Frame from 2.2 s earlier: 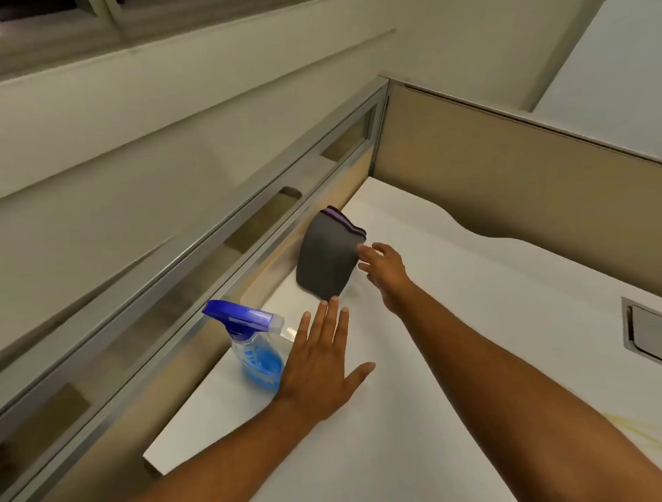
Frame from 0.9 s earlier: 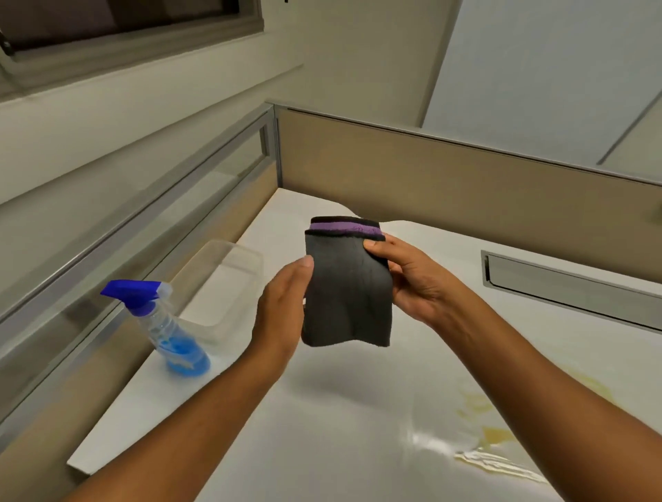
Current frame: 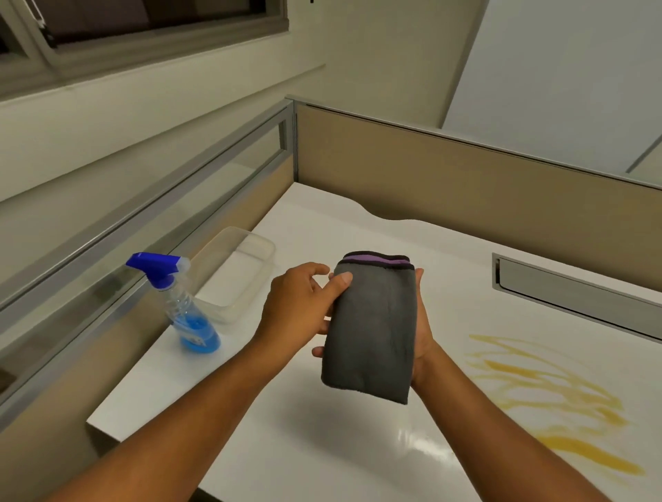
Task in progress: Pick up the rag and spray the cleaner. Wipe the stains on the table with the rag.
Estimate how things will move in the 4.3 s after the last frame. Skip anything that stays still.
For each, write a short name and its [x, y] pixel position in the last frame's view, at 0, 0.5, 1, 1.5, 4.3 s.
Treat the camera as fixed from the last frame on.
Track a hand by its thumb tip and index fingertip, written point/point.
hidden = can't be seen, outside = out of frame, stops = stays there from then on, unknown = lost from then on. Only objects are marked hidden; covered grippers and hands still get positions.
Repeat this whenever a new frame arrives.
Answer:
dark gray rag with purple trim: [370, 327] [329, 326] [312, 320] [340, 317] [408, 427]
spray bottle of blue cleaner: [182, 305] [182, 305] [182, 309] [222, 317] [165, 300]
left hand: [344, 269]/[330, 269] [192, 303]/[132, 281] [198, 284]/[180, 278] [266, 285]/[255, 287] [177, 286]/[146, 269]
right hand: [403, 266]/[326, 283] [365, 260]/[280, 294] [345, 257]/[267, 287] [374, 259]/[294, 280] [445, 374]/[381, 374]

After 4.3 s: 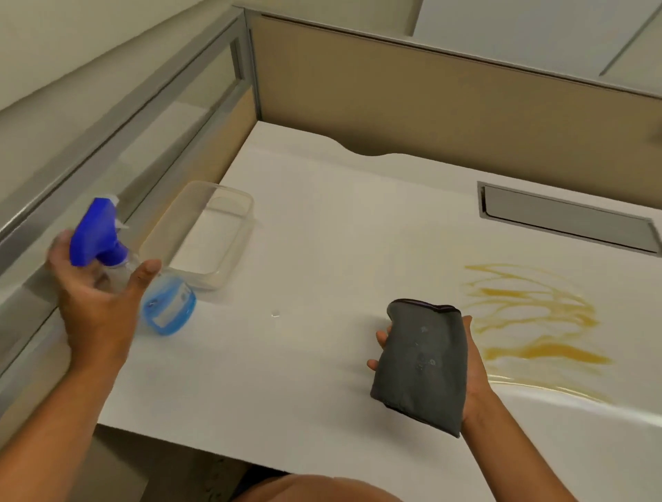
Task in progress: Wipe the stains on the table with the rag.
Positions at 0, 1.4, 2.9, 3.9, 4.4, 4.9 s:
dark gray rag with purple trim: [423, 364] [621, 380] [596, 377] [538, 290] [488, 370] [505, 272]
left hand: [149, 258]/[104, 243] [416, 308]/[410, 286] [413, 302]/[411, 282] stops
right hand: [454, 309]/[388, 318] [603, 360]/[638, 348] [583, 364]/[589, 341] [525, 280]/[531, 259] [471, 378]/[467, 343] [489, 260]/[499, 242]

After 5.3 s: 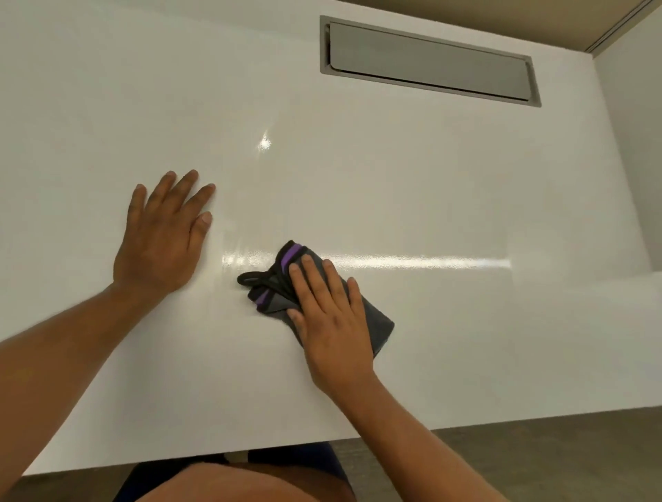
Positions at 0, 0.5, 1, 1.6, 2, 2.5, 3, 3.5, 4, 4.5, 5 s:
dark gray rag with purple trim: [319, 300] [402, 220] [416, 293] [327, 341] [354, 328] [421, 249] [328, 325] [363, 138] [323, 244] [293, 229] [442, 249]
right hand: [295, 306]/[300, 266] [382, 210]/[403, 181] [402, 276]/[425, 250] [310, 329]/[334, 294] [336, 310]/[369, 284] [408, 228]/[435, 209] [304, 321]/[314, 282] [339, 131]/[344, 102] [300, 253]/[292, 218] [264, 240]/[256, 203] [425, 231]/[446, 206]

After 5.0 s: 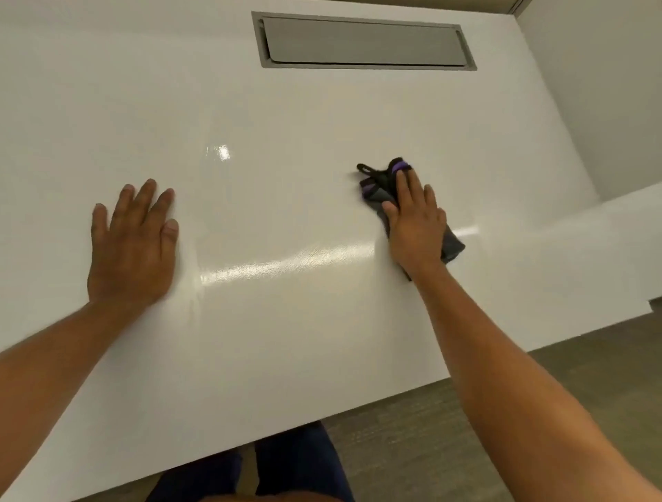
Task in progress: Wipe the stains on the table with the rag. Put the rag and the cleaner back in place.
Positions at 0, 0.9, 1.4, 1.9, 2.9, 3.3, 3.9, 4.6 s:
dark gray rag with purple trim: [410, 215] [455, 311] [291, 282] [319, 107] [276, 301] [204, 352] hidden hidden
left hand: [167, 221]/[162, 190] [167, 225]/[163, 194] [165, 223]/[162, 193] [164, 220]/[160, 187] [157, 266]/[169, 234] [165, 299]/[178, 267] outside outside
right hand: [391, 201]/[405, 174] [447, 283]/[472, 264] [286, 276]/[291, 240] [306, 110]/[310, 84] [263, 316]/[253, 297] [244, 279]/[215, 276] outside outside

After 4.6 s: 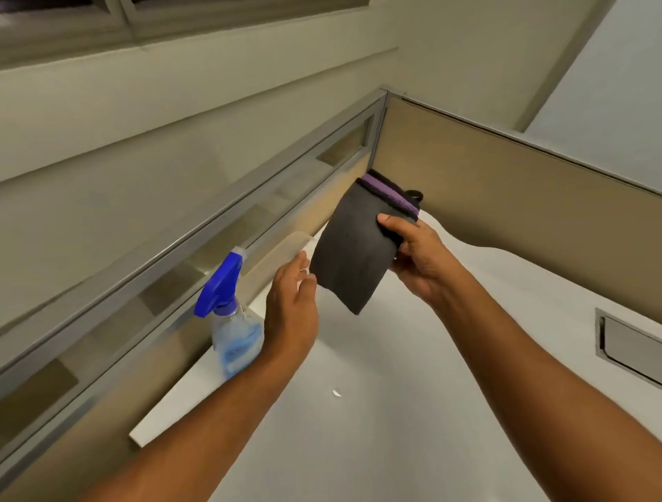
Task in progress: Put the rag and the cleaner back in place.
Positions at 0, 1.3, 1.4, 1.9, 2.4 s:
dark gray rag with purple trim: [362, 242] [304, 249] [297, 252] stops
spray bottle of blue cleaner: [232, 321] [232, 321] [232, 321] [235, 328] [285, 239]
left hand: [308, 272]/[304, 253] [312, 394]/[308, 373] [277, 398]/[261, 398] [240, 362]/[216, 338] [284, 285]/[257, 233]
right hand: [377, 219]/[379, 212] [344, 240]/[359, 226] [322, 258]/[325, 245] [235, 339]/[232, 308] [261, 261]/[282, 224]

